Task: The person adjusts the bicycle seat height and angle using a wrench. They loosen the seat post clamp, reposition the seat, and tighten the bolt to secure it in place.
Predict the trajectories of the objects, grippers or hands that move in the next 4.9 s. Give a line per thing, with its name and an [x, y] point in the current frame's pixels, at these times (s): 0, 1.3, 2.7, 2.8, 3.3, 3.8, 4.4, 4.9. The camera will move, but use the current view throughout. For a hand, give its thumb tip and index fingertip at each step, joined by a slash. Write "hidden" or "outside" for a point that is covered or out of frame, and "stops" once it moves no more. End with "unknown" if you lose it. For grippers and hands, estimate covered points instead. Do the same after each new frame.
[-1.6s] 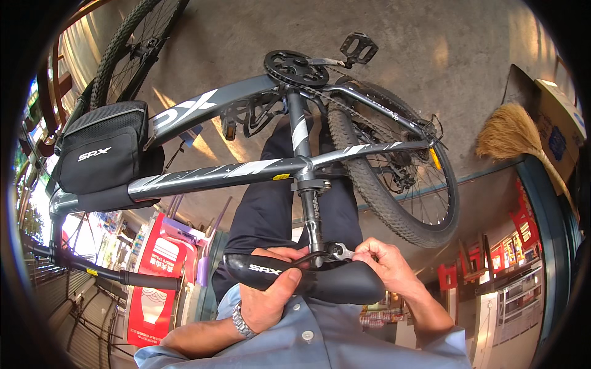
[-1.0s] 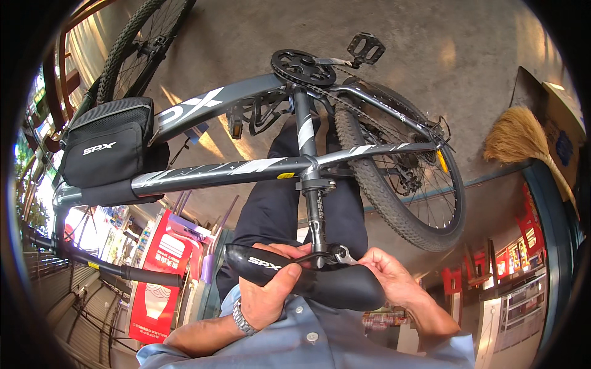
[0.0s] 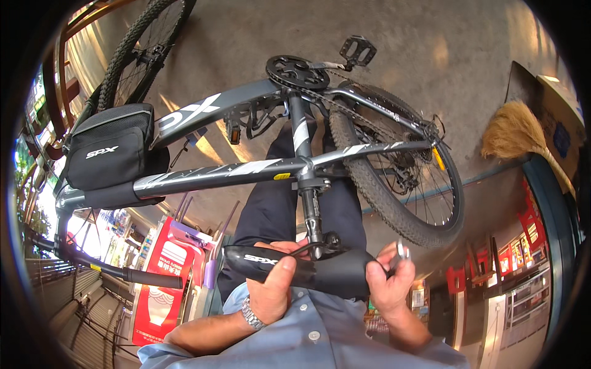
silver open-end wrench: [399, 257] [372, 233] [351, 228] [352, 230] [344, 226] [341, 227] [341, 227] [348, 234]
left hand: [289, 260]/[287, 251] [294, 265]/[288, 257] stops
right hand: [361, 269]/[379, 267] [369, 234]/[368, 224] [356, 227]/[356, 216] [359, 230]/[360, 218] [351, 220]/[352, 209] [345, 222]/[348, 212] [344, 233]/[344, 216] [349, 237]/[352, 223]

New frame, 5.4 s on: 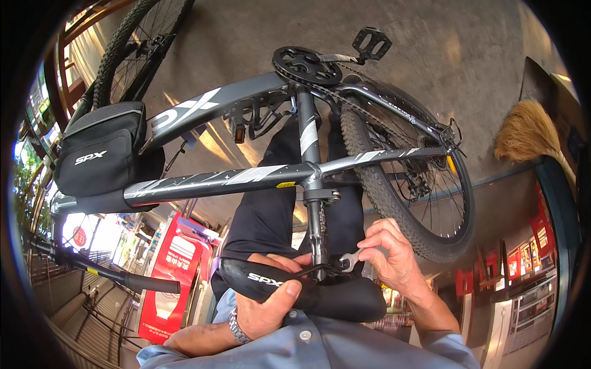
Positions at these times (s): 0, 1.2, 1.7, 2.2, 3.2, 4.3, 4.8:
dark grey mountain bike with black saddle: [285, 174] [287, 176] [287, 176] [288, 174] [227, 218] [229, 211] [242, 201]
silver open-end wrench: [360, 254] [377, 247] [367, 239] [352, 239] [359, 216] [361, 218] [364, 220]
left hand: [296, 284]/[287, 269] [299, 296]/[289, 274] [279, 293]/[258, 263] [277, 292]/[258, 266] [230, 233]/[270, 254] [258, 251]/[264, 261] [258, 250]/[258, 265]
right hand: [356, 258]/[363, 246] [385, 250]/[378, 240] [375, 245]/[371, 233] [359, 230]/[356, 222] [332, 194]/[342, 185] [314, 160]/[340, 174] [334, 158]/[354, 177]

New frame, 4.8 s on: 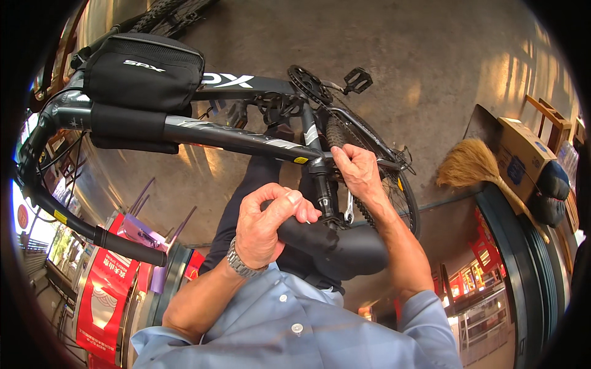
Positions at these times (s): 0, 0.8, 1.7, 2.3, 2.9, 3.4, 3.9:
silver open-end wrench: [350, 200] [354, 211] [360, 226] [357, 223] [424, 242] [427, 232] [447, 247]
left hand: [294, 196]/[291, 210] [289, 193]/[287, 208] [288, 187]/[290, 206] [291, 186]/[293, 208] [280, 177]/[291, 205] [282, 191]/[296, 190] [353, 242]/[321, 209]
right hand: [334, 149]/[343, 168] [354, 177]/[358, 195] [367, 210]/[366, 230] [372, 223]/[368, 238] [403, 231]/[394, 247] [405, 225]/[397, 245] [442, 243]/[419, 256]

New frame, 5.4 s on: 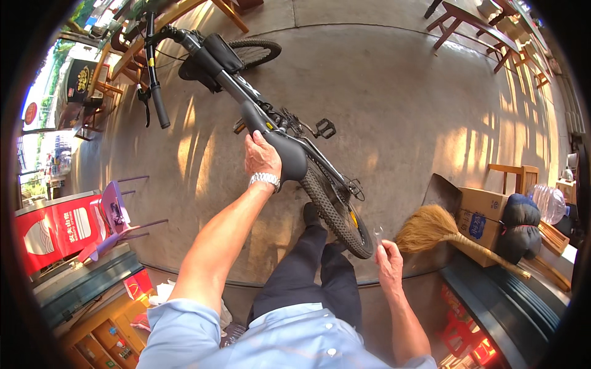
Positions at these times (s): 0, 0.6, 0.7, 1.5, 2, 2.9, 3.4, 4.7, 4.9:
dark grey mountain bike with black saddle: [261, 115] [266, 116] [272, 114] [278, 115] [277, 113] [276, 112] [274, 115] stops
silver open-end wrench: [380, 242] [340, 164] [330, 157] [298, 153] [292, 159] [296, 159] [294, 157] [284, 150] [284, 151]
left hand: [258, 130]/[251, 135] [263, 135]/[245, 141] [265, 133]/[248, 141] [263, 138]/[255, 143] [265, 137]/[259, 142] [272, 133]/[256, 140] [269, 139]/[254, 144] [272, 142]/[254, 144] [269, 139]/[258, 149]
right hand: [378, 249]/[378, 244] [340, 170]/[340, 165] [330, 161]/[329, 157] [301, 154]/[300, 155] [298, 162]/[293, 165] [299, 163]/[295, 157] [297, 162]/[295, 156] [288, 149]/[285, 146] [289, 152]/[287, 147]

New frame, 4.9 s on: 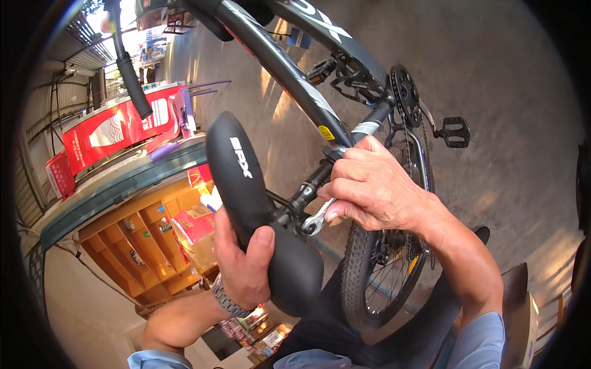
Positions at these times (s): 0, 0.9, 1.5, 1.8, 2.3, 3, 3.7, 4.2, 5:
dark grey mountain bike with black saddle: [326, 122] [241, 93] [243, 108] [250, 98] [255, 97] [272, 100] [266, 110] [316, 152] [349, 137]
silver open-end wrench: [324, 210] hidden hidden hidden hidden [381, 186] [364, 197] [378, 241] [350, 227]
left hand: [263, 225]/[262, 204] [311, 254]/[275, 181] [305, 252]/[283, 213] [305, 247]/[287, 213] [302, 247]/[291, 213] [303, 250]/[294, 218] [294, 254]/[292, 218] [289, 255]/[286, 215] [260, 277]/[271, 227]
right hand: [330, 220]/[339, 199] [356, 177]/[367, 176] [354, 178]/[349, 161] [357, 174]/[352, 163] [361, 174]/[368, 173] [368, 210]/[380, 213] [363, 248]/[364, 243] [369, 258]/[372, 248] [360, 229]/[354, 218]

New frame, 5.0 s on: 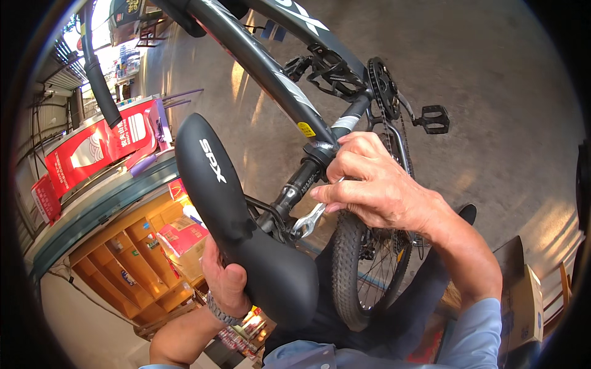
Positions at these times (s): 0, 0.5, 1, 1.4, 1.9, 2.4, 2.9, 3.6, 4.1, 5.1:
dark grey mountain bike with black saddle: [307, 118] [304, 117] [304, 117] [304, 117] [255, 119] [229, 119] [231, 102] [296, 123] [302, 117] [301, 117]
silver open-end wrench: [319, 209] [307, 209] [307, 210] [307, 206] [314, 48] [225, 47] [276, 41] [347, 223] [327, 219] [314, 234]
left hand: [228, 268]/[241, 220] [232, 264]/[237, 224] [241, 276]/[234, 220] [249, 273]/[246, 216] [243, 237]/[259, 214] [264, 226]/[271, 203] [276, 240]/[268, 208] [239, 246]/[246, 211] [220, 244]/[249, 219] [251, 251]/[237, 214]
right hand: [330, 211]/[322, 199] [316, 210]/[316, 191] [308, 211]/[306, 187] [311, 215]/[309, 185] [269, 53]/[271, 64] [218, 82]/[241, 90] [241, 78]/[288, 58] [352, 206]/[370, 219] [334, 194]/[349, 204] [310, 236]/[320, 230]

